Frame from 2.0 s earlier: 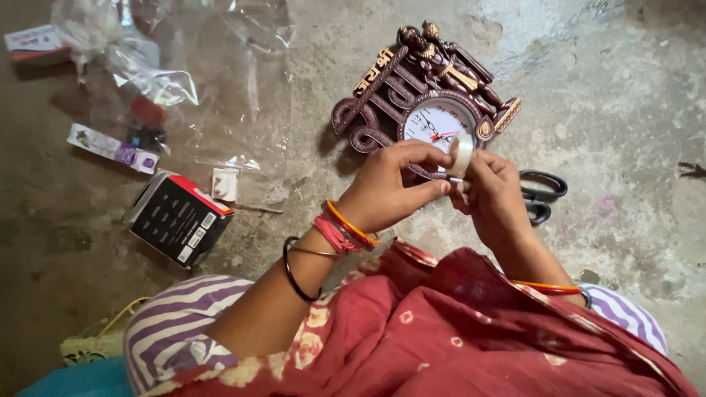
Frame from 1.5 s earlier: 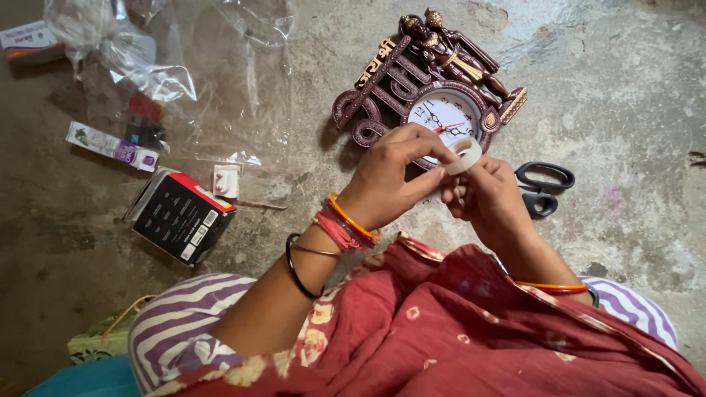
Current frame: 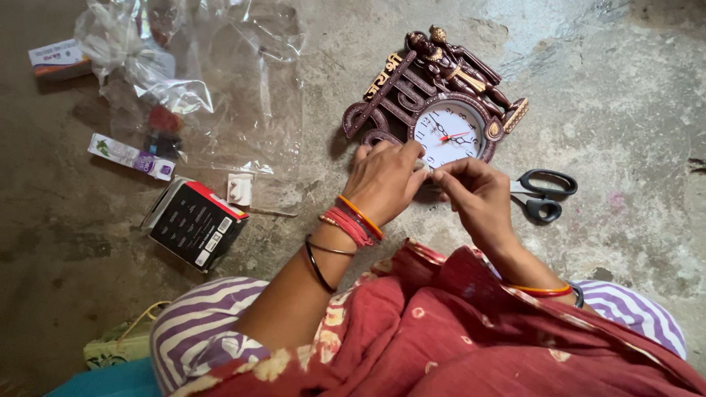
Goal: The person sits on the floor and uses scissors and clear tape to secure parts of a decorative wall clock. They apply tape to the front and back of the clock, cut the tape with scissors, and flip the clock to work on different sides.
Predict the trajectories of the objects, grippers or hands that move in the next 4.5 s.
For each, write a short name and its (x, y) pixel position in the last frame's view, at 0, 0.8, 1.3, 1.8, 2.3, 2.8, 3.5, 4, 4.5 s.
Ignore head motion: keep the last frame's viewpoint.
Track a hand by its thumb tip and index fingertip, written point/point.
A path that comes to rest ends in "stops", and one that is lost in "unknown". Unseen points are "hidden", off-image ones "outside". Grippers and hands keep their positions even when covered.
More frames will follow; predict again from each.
roll of clear tape: hidden (420, 168) (413, 171) hidden hidden hidden (419, 208) (426, 202) (405, 190)
black-handled scissors: (525, 193) (525, 193) (525, 193) (525, 193) (525, 193) (525, 193) (507, 195) (523, 215) (495, 256)
small blue tape tab: hidden (445, 163) (447, 166) (441, 179) (436, 189) (434, 180) (432, 167) (438, 155) (417, 133)
left hand: (426, 173)/(417, 156) (430, 182)/(422, 155) (432, 180)/(422, 171) (429, 198)/(414, 194) (441, 212)/(428, 212) (444, 176)/(446, 182) (437, 173)/(445, 168) (434, 167)/(446, 149) (417, 148)/(428, 123)
right hand: (441, 174)/(439, 175) (479, 155)/(474, 158) (482, 155)/(477, 157) (462, 166)/(464, 166) (445, 176)/(451, 176) (454, 166)/(455, 162) (540, 214)/(530, 190) (559, 223)/(560, 210) (541, 270)/(531, 251)

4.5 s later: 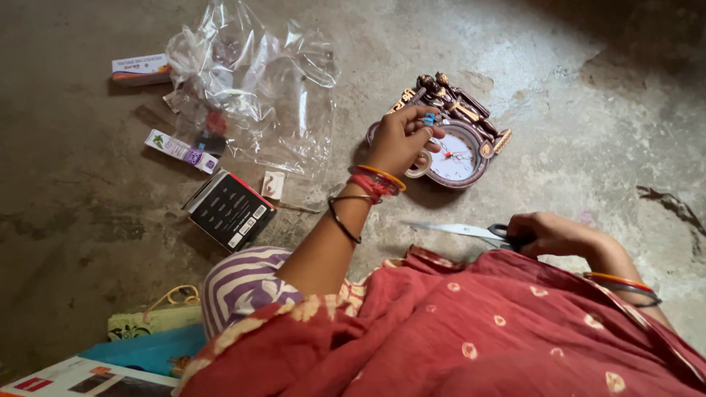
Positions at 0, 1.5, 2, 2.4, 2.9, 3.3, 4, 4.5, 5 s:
roll of clear tape: (417, 164) (386, 164) (388, 162) (387, 159) (388, 158) (398, 161) (407, 176) hidden hidden
black-handled scissors: (485, 233) (474, 173) (476, 164) (478, 162) (507, 150) (568, 178) (546, 178) (535, 167) (535, 167)
left hand: (429, 129)/(437, 112) (396, 120)/(403, 133) (396, 118)/(406, 133) (403, 118)/(410, 125) (400, 116)/(414, 122) (411, 120)/(427, 124) (430, 141)/(436, 147) (433, 151)/(433, 158) (432, 162)/(431, 165)
right hand: (523, 255)/(514, 240) (497, 211)/(492, 177) (499, 204)/(493, 176) (498, 203)/(494, 176) (519, 191)/(524, 161) (562, 207)/(583, 204) (553, 212)/(560, 212) (473, 166)/(467, 151) (454, 168)/(449, 169)

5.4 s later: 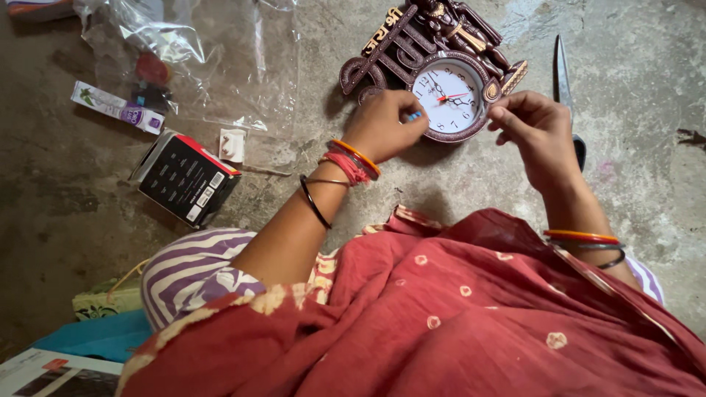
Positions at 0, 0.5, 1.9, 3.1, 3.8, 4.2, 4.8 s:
roll of clear tape: hidden (394, 175) (420, 162) (435, 163) stops
decorative maroon wall clock: (435, 68) (435, 68) (456, 56) (478, 50) (474, 48) stops
left hand: (425, 119)/(418, 116) (424, 129)/(416, 138) (429, 101)/(440, 112) (439, 95)/(455, 104) stops
right hand: (494, 112)/(493, 111) (458, 123)/(458, 121) (508, 146)/(503, 146) (507, 125)/(501, 121) (501, 133)/(501, 119) stops

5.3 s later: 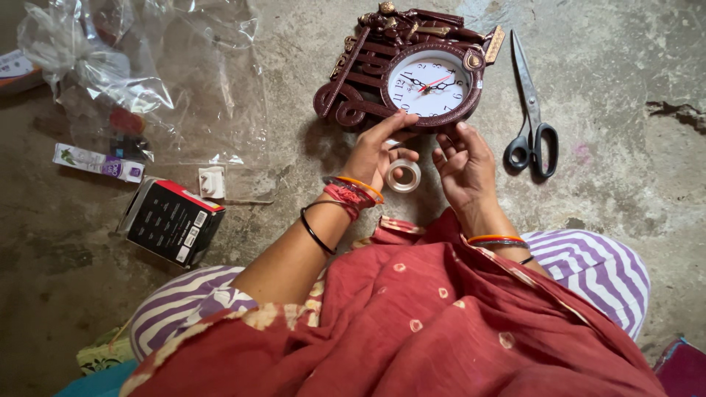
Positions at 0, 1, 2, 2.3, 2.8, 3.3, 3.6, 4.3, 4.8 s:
roll of clear tape: (403, 175) (399, 179) (391, 185) (395, 186) (398, 172) hidden hidden hidden hidden
decorative maroon wall clock: (410, 69) (406, 72) (396, 81) stops
small blue tape tab: hidden hidden hidden (411, 153) (417, 151) (422, 149) (426, 145) (437, 134) (447, 126)
left hand: (395, 112)/(417, 118) (393, 117)/(411, 126) (366, 112)/(396, 135) (371, 109)/(396, 122) (386, 119)/(388, 135) (417, 154)/(418, 149) (417, 159)/(411, 144) (421, 160)/(424, 155) (431, 147)/(444, 131)
right hand: (465, 127)/(462, 126) (459, 133)/(458, 131) (387, 164)/(399, 134) (400, 159)/(406, 132) (413, 154)/(414, 137) (429, 141)/(434, 124) (443, 125)/(453, 107) (459, 115)/(478, 94) (456, 118)/(470, 95)

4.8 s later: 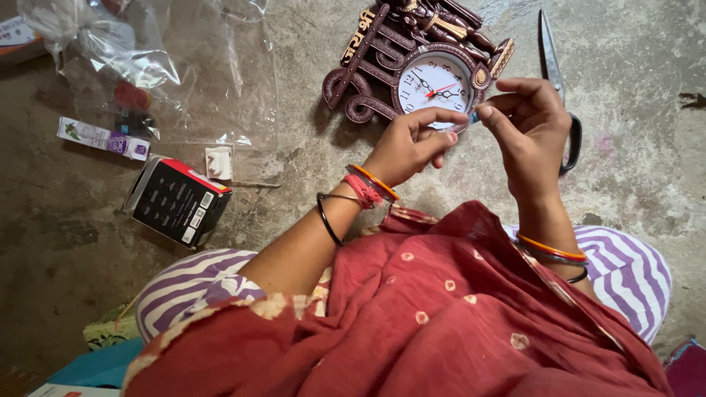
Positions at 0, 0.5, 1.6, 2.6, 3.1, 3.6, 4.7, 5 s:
black-handled scissors: (554, 79) (554, 79) (517, 127) (432, 181) (434, 162) (445, 150) (404, 158) (404, 158)
small blue tape tab: (474, 116) (478, 104) outside (382, 1) (394, 9) outside (434, 76) (434, 92)
left hand: (456, 138)/(470, 121) (448, 137)/(469, 111) (397, 60)/(421, 8) (319, 60)/(349, 34) (329, 63)/(359, 45) (308, 41)/(333, 32) (400, 99)/(418, 92) (403, 107)/(417, 98)
right hand: (484, 108)/(501, 85) (554, 122)/(578, 98) (541, 164)/(520, 161) (479, 237)/(441, 210) (465, 228)/(437, 201) (457, 205)/(455, 185) (439, 86)/(429, 73) (430, 94)/(433, 88)

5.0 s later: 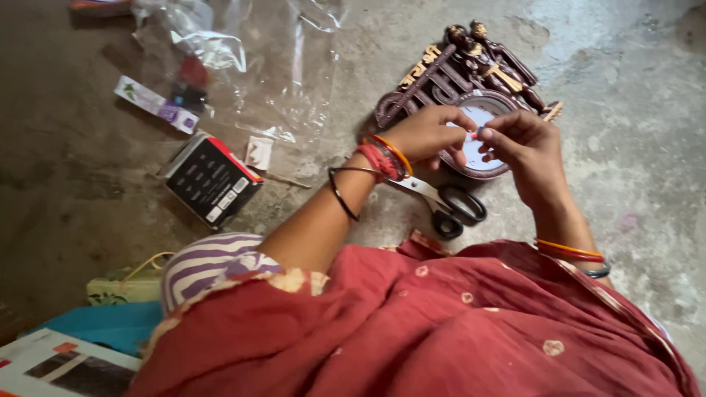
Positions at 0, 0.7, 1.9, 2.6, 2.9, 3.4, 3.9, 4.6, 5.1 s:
roll of clear tape: hidden hidden hidden hidden hidden hidden hidden (464, 171) (449, 193)
small blue tape tab: (478, 135) hidden (341, 40) stops
left hand: (462, 135)/(472, 132) (466, 75)/(469, 38) (469, 52)/(476, 28) (521, 121)/(550, 93) (517, 132)/(541, 94) (513, 144)/(530, 99) (508, 141)/(483, 153) (496, 158)/(470, 172) (470, 177)/(457, 189)
right hand: (487, 131)/(489, 127) (396, 85)/(405, 72) (380, 98)/(390, 82) (535, 129)/(527, 119) (531, 127)/(529, 121) (528, 131)/(524, 127) (527, 124)/(530, 127) (534, 120)/(539, 122) (489, 139)/(506, 127)

